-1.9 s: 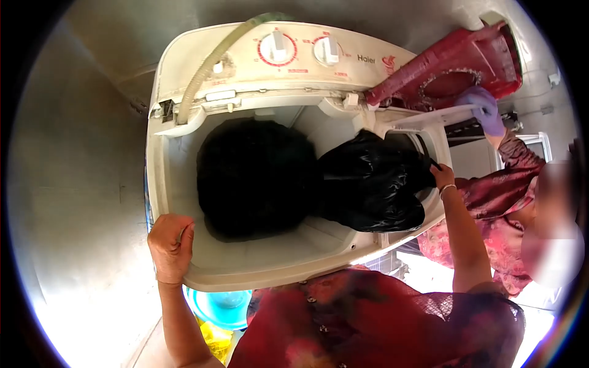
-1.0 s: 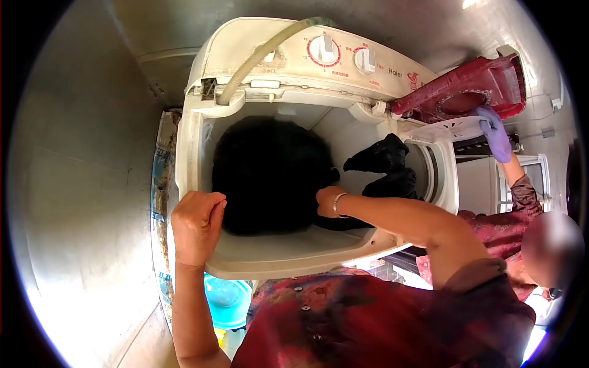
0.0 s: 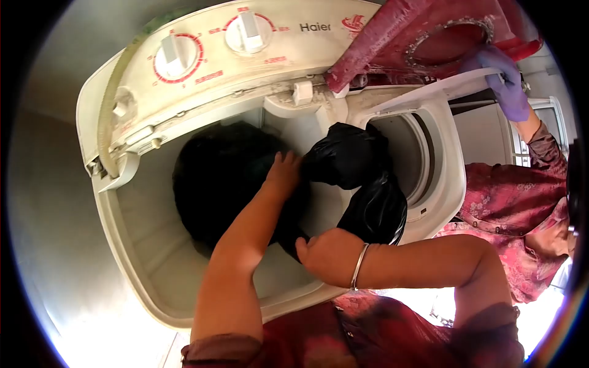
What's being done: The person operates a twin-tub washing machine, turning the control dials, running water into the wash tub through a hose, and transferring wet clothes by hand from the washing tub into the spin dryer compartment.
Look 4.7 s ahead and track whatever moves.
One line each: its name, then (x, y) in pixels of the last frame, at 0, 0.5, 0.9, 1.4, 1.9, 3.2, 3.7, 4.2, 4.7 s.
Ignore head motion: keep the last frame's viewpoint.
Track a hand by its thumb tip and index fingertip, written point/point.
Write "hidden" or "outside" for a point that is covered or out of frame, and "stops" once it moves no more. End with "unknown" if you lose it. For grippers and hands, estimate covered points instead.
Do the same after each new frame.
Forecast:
long black wet garment: (368, 189) (378, 201) (357, 220) (374, 231) (447, 246) (376, 187) (388, 184) (525, 197) (373, 165)
dark green garment with straps: (258, 175) (249, 184) (205, 218) (236, 182) (236, 182) hidden hidden hidden hidden
left hand: (293, 176)/(296, 165) (239, 221)/(236, 213) (160, 248)/(151, 228) (297, 250)/(301, 228) (286, 316)/(277, 300) (300, 206)/(294, 173) (288, 259)/(287, 243) (478, 210)/(488, 198) (301, 206)/(299, 185)
right hand: (319, 259)/(307, 241) (316, 263)/(313, 254) (322, 277)/(312, 263) (353, 305)/(346, 294) (422, 304)/(404, 296) (408, 221)/(410, 201) (326, 242)/(316, 231) (507, 202)/(524, 177) (339, 231)/(332, 211)

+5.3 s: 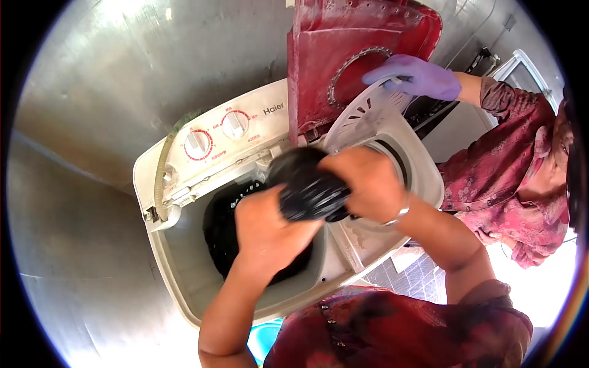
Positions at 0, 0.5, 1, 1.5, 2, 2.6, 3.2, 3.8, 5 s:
long black wet garment: (311, 184) (352, 177) (349, 180) (370, 172) (358, 191) (358, 184) (358, 184) (358, 184) hidden
dark grey-black wet garment: hidden hidden hidden hidden hidden (261, 245) (230, 273) (21, 205) (330, 197)
left hand: (326, 210)/(307, 202) (308, 184)/(291, 173) (362, 188)/(358, 185) (389, 192)/(390, 176) (259, 254)/(257, 245) (265, 266)/(264, 264) (214, 306)/(213, 296) unknown
right hand: (341, 185)/(327, 166) (398, 193)/(394, 176) (373, 197)/(364, 191) (405, 152)/(400, 143) (364, 191)/(351, 171) (357, 239)/(356, 220) (277, 297)/(260, 266) (119, 196)/(121, 148) (354, 192)/(347, 173)

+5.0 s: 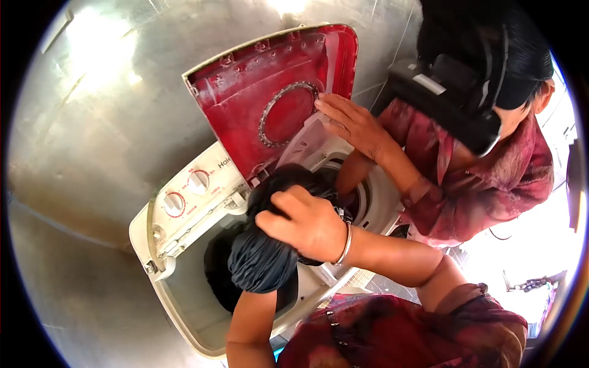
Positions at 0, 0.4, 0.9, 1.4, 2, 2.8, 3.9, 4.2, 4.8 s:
dark grey-black wet garment: (274, 230) (318, 211) (298, 233) (295, 239) (347, 203) (295, 228) (318, 204) stops
left hand: (298, 228)/(288, 203) (329, 209)/(326, 189) (270, 268)/(261, 247) (267, 265)/(268, 260) (349, 213)/(342, 189) (278, 249)/(277, 238) (232, 307)/(226, 300) (231, 303)/(226, 298) (260, 269)/(257, 251)
right hand: (283, 224)/(266, 213) (350, 191)/(348, 173) (348, 235)/(348, 221) (348, 240)/(349, 235) (361, 240)/(363, 238) (317, 249)/(309, 226) (334, 105)/(329, 85) (215, 339)/(208, 321) (318, 272)/(314, 249)

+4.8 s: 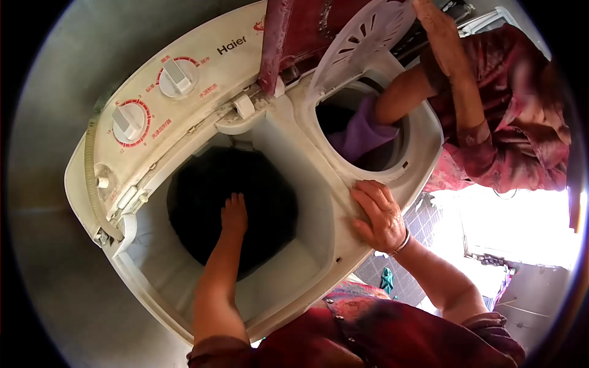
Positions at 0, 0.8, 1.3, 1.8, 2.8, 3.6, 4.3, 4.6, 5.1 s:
small black wet garment: hidden (232, 261) (233, 324) (140, 308) (350, 127) (361, 137) (344, 136) stops
left hand: (242, 217)/(238, 194) (245, 269)/(244, 258) outside/(200, 349) outside/(91, 345) (202, 176)/(202, 134) (274, 186)/(265, 177) (206, 261)/(198, 256) (220, 243)/(212, 238) (243, 238)/(228, 231)
right hand: (354, 225)/(354, 192) (360, 225)/(360, 194) (278, 288)/(243, 259) (223, 262)/(192, 245) (505, 108)/(496, 55) (376, 167)/(370, 142) (346, 164)/(339, 154) (347, 183)/(344, 161) (344, 181)/(345, 158)

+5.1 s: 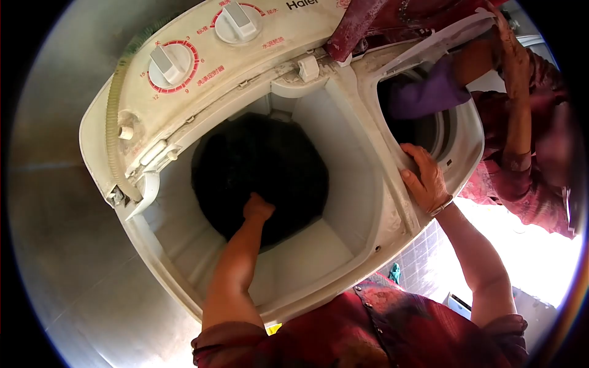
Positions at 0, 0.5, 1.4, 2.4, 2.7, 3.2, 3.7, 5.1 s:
dark green garment with straps: (260, 189) (273, 221) hidden (313, 144) (304, 152) (400, 274) (238, 323) outside
left hand: (271, 207)/(254, 198) (280, 245)/(280, 233) unknown
right hand: (403, 172)/(405, 146) (403, 174)/(407, 146) (200, 297)/(175, 260) (372, 62)/(351, 49) (338, 73)/(334, 60) (439, 293)/(455, 209) unknown

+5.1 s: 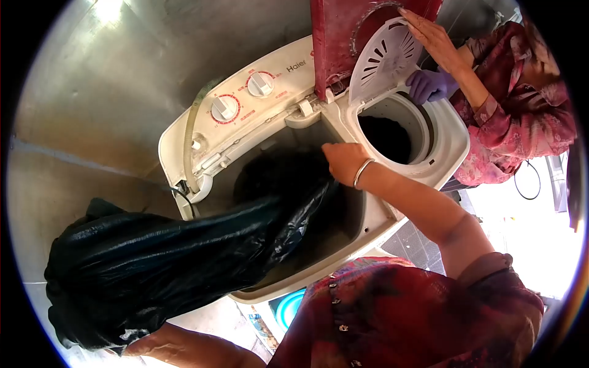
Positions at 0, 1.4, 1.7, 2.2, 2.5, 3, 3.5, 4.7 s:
dark green garment with straps: (175, 258) (387, 134) (374, 150) (360, 160) (349, 151) (398, 126) (365, 152) (372, 149)
left hand: (96, 320)/(91, 303) (407, 159)/(400, 140) (305, 193)/(299, 171) (329, 207)/(327, 191) (332, 171)/(329, 149) (404, 125)/(392, 100) (325, 184)/(322, 170) (348, 187)/(344, 183)
right hand: (331, 165)/(330, 156) (446, 140)/(444, 123) (412, 171)/(410, 143) (402, 179)/(402, 160) (356, 228)/(347, 199) (420, 125)/(413, 117) (428, 153)/(421, 144) (410, 166)/(408, 149)

